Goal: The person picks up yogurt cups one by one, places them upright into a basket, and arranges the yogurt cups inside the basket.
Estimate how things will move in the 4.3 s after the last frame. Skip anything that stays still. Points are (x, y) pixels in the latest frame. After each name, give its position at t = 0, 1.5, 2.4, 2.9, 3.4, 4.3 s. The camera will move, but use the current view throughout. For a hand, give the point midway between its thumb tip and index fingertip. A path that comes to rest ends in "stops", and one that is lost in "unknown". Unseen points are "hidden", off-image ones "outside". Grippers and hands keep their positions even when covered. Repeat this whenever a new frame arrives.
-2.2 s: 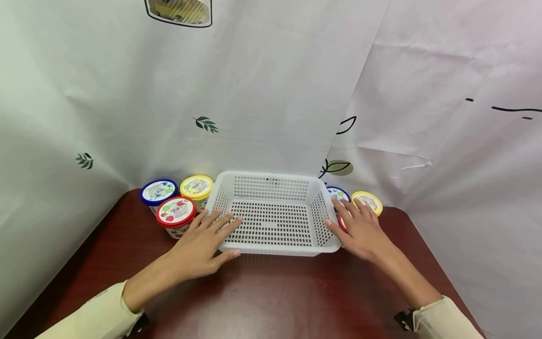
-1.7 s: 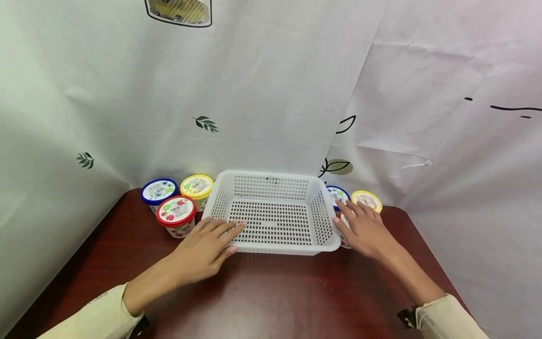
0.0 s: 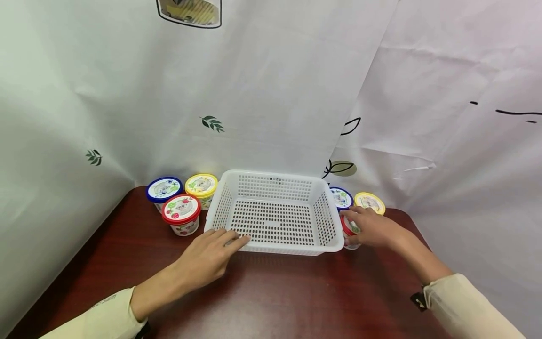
yogurt cup with red lid: (354, 230) (356, 232) (364, 234) (368, 230) (370, 225) (368, 216)
right hand: (341, 231) (344, 236) (355, 234) (360, 232) (365, 226) (362, 216)

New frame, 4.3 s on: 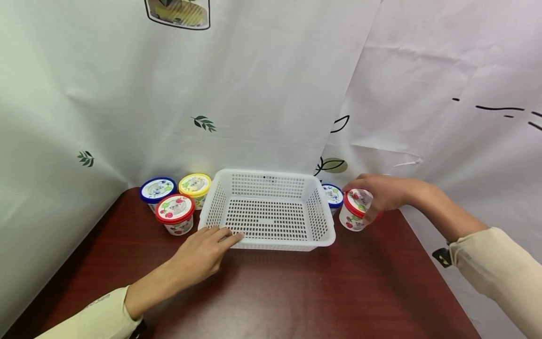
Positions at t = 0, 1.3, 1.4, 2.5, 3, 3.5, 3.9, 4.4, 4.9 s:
yogurt cup with red lid: (357, 210) (342, 204) (340, 203) (319, 207) (311, 212) (306, 219) (304, 221) stops
right hand: (352, 211) (334, 206) (331, 205) (311, 208) (302, 214) (298, 221) (295, 224) stops

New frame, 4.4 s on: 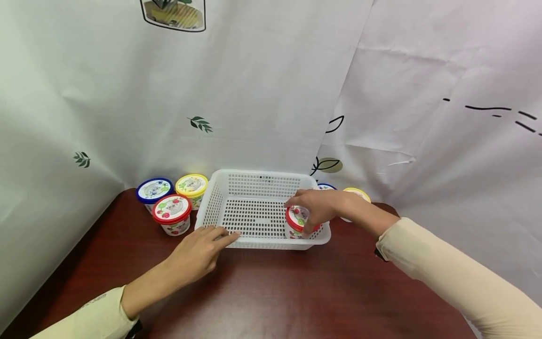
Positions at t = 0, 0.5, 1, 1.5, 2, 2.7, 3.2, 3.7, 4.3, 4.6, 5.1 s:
right hand: (290, 223) (289, 225) (288, 225) (287, 227) (288, 229) (290, 230) (286, 229) (288, 225) (298, 218) (303, 215) (309, 212)

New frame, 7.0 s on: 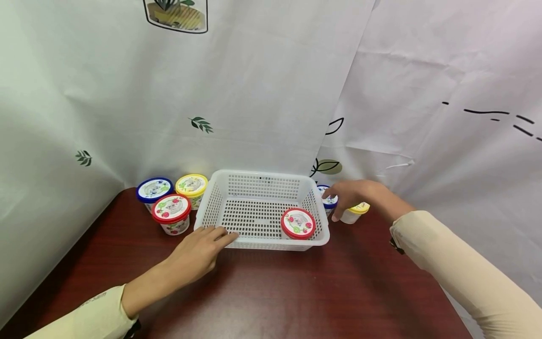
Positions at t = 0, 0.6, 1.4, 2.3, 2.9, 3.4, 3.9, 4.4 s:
right hand: (326, 212) (330, 210) (335, 209) (341, 209) (342, 206) stops

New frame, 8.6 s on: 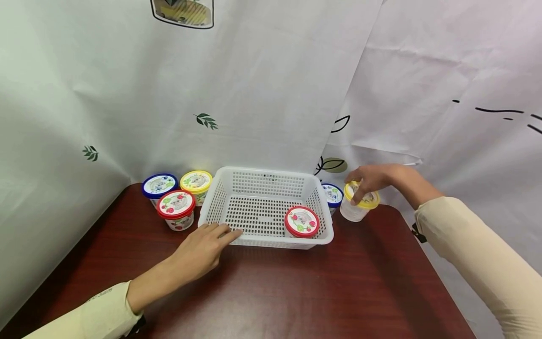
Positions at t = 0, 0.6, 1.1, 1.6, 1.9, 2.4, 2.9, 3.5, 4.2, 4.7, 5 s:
yogurt cup with yellow lid: (358, 202) (357, 198) (353, 193) (347, 192) (345, 190) (340, 186) (335, 182) (332, 183) (325, 182) (322, 183) (317, 184)
right hand: (348, 195) (346, 192) (341, 187) (336, 186) (332, 185) (327, 180) (323, 178) (319, 178) (312, 176) (308, 177) (304, 178)

